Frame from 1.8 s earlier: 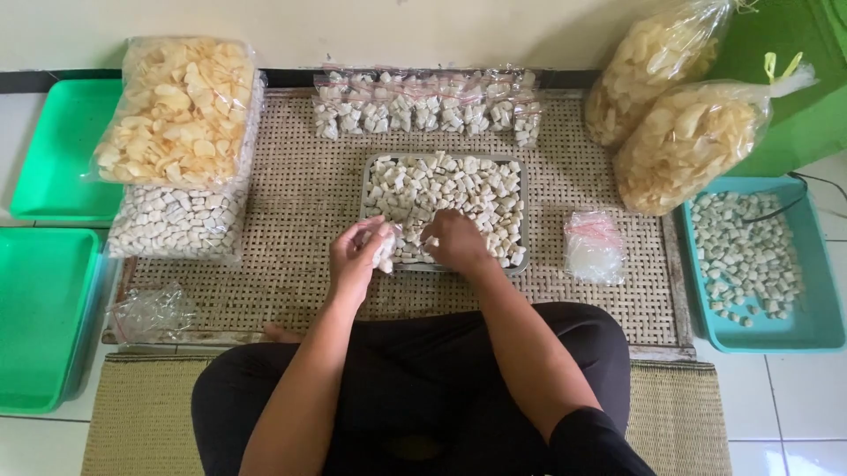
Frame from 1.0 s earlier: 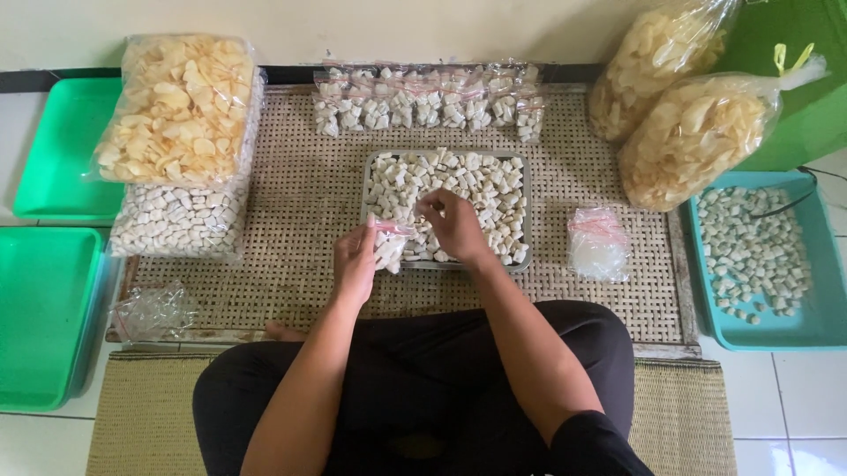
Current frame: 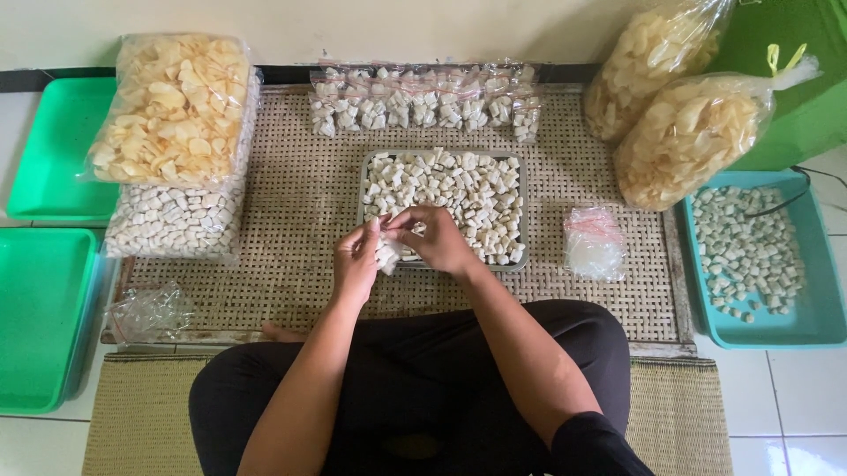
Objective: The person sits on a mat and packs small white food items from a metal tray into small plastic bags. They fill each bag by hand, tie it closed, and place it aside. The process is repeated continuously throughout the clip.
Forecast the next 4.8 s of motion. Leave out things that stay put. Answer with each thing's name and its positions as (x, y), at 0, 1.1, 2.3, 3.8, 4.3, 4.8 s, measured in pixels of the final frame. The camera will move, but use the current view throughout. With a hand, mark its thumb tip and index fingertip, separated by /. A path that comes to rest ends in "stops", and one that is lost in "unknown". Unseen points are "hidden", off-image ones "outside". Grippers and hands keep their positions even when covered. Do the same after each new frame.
small clear zip bag of white pieces: (389, 247) (388, 246) (388, 246) (522, 115) (521, 113) (520, 123)
right hand: (389, 235)/(388, 229) (391, 236)/(394, 217) (394, 236)/(394, 233) (516, 111)/(506, 114) (520, 103)/(518, 100) (607, 210)/(607, 217)

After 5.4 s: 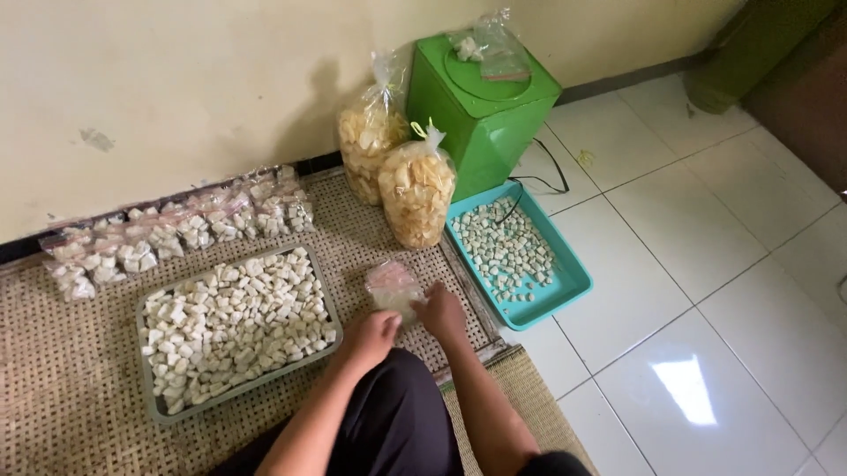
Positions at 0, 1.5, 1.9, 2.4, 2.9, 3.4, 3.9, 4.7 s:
small clear zip bag with red seal: hidden (399, 290) (381, 302) (197, 393) (192, 409) (173, 426) (175, 437) (159, 467)
left hand: (399, 317)/(399, 319) (395, 291)/(395, 294) (361, 309)/(358, 307) (199, 404)/(196, 386) (191, 427)/(183, 407) (164, 425)/(157, 409) (177, 443)/(170, 421) (161, 420)/(194, 441)
right hand: (410, 308)/(425, 302) (420, 290)/(417, 293) (445, 275)/(451, 275) (186, 399)/(191, 390) (200, 400)/(204, 409) (184, 459)/(185, 441) outside/(206, 463) (205, 369)/(197, 362)

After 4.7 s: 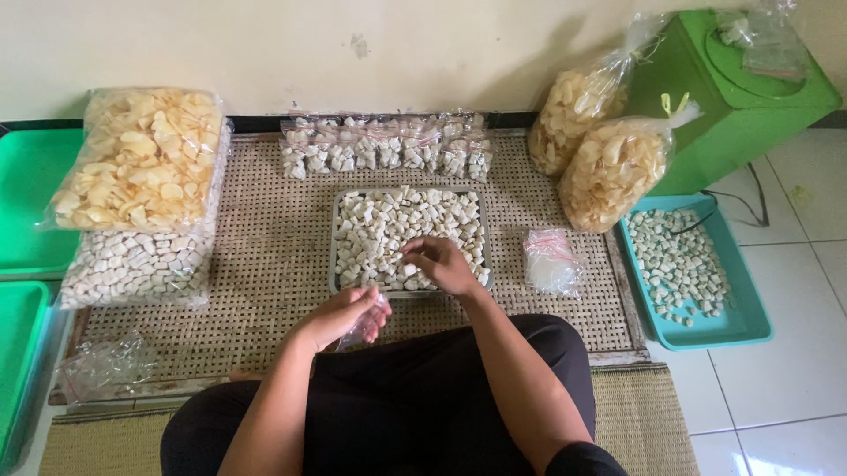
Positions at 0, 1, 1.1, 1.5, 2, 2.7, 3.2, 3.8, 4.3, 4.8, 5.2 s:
small clear zip bag with red seal: (364, 321) (366, 313) (367, 316) (364, 322) (368, 323) (363, 300) (354, 291) (359, 291) (365, 299) (367, 304) (378, 304)
left hand: (379, 285)/(385, 314) (359, 267)/(404, 299) (362, 271)/(403, 305) (358, 270)/(410, 293) (370, 265)/(387, 316) (336, 256)/(391, 293) (315, 247)/(376, 272) (323, 249)/(382, 276) (346, 256)/(390, 287) (351, 260)/(396, 280) (396, 314)/(394, 294)
right hand: (407, 260)/(400, 252) (380, 281)/(378, 275) (380, 291)/(375, 279) (372, 306)/(368, 304) (366, 328)/(365, 324) (450, 252)/(447, 242) (442, 284)/(448, 273) (447, 269)/(446, 267) (385, 271)/(380, 264) (367, 304)/(365, 283) (384, 283)/(377, 282)

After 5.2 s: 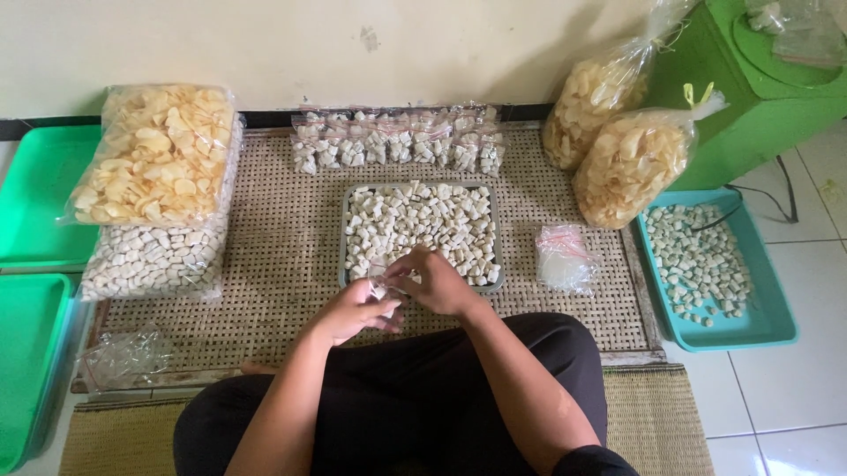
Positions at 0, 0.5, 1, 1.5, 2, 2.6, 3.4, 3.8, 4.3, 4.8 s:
small clear zip bag with red seal: (384, 301) (389, 301) (384, 295) (378, 297) (380, 286) (378, 284) (377, 290) (379, 293) (380, 284) (379, 284)
left hand: (402, 312)/(400, 291) (396, 282)/(413, 287) (377, 259)/(409, 269) (378, 260)/(412, 269) (373, 257)/(401, 279) (359, 253)/(399, 272) (371, 257)/(404, 283) (378, 258)/(391, 291) (402, 284)/(397, 288) (402, 294)/(397, 293)
right hand: (389, 280)/(383, 280) (391, 283)/(386, 279) (380, 294)/(383, 273) (381, 294)/(377, 279) (451, 244)/(449, 238) (443, 273)/(445, 262) (385, 286)/(381, 276) (385, 290)/(381, 287) (391, 283)/(390, 278) (388, 280)/(388, 276)

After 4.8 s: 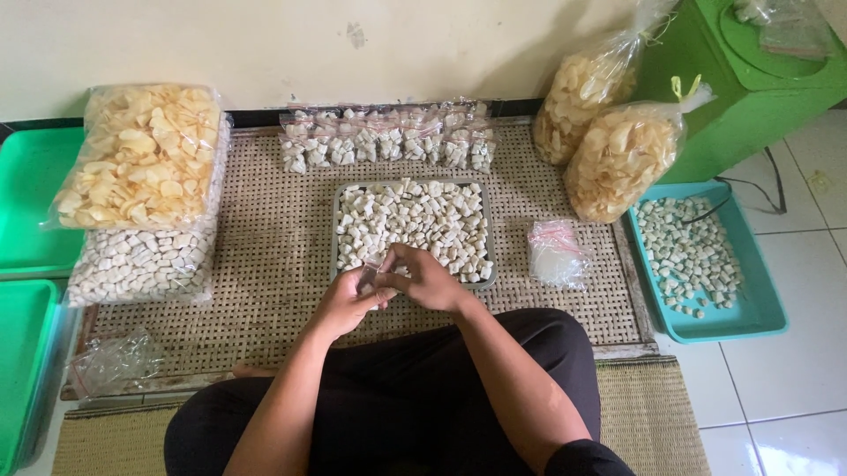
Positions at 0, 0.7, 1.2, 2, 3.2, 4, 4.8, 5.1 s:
left hand: (395, 294)/(390, 293) (393, 303)/(390, 292) (390, 292)/(386, 272) (372, 261)/(386, 272) (364, 260)/(396, 283) (362, 262)/(391, 274) (389, 289)/(395, 292) (395, 288)/(400, 294)
right hand: (380, 280)/(381, 276) (391, 275)/(386, 273) (486, 278)/(492, 263) (486, 264)/(483, 257) (392, 275)/(393, 263) (378, 268)/(370, 279) (381, 270)/(377, 270) (386, 284)/(374, 273)

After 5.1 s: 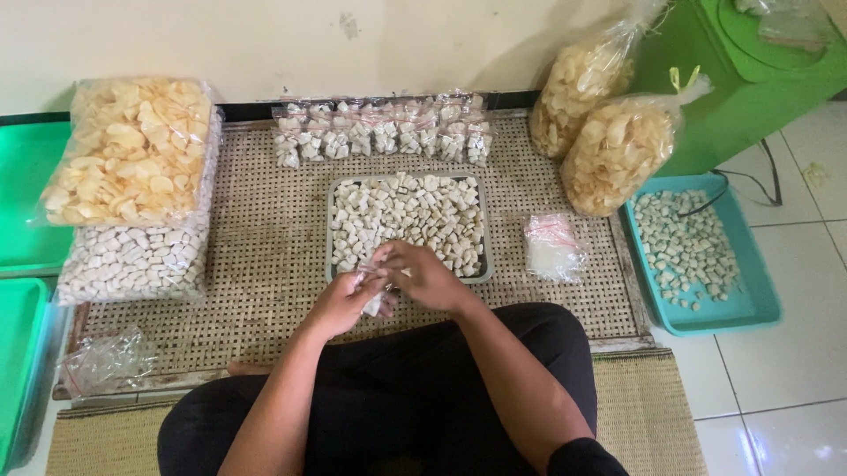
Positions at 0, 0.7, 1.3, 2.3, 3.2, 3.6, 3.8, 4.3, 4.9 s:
left hand: (392, 282)/(396, 289) (330, 246)/(386, 264) (346, 247)/(390, 273) (365, 251)/(382, 288) (383, 293)/(388, 293) (373, 278)/(376, 274) (373, 272)/(378, 273) (339, 249)/(383, 271) (358, 250)/(385, 284)
right hand: (382, 278)/(369, 268) (476, 245)/(473, 236) (395, 251)/(390, 237) (373, 282)/(370, 278) (403, 258)/(402, 254) (458, 265)/(461, 262) (452, 269)/(456, 266) (409, 249)/(415, 242) (377, 271)/(373, 265)

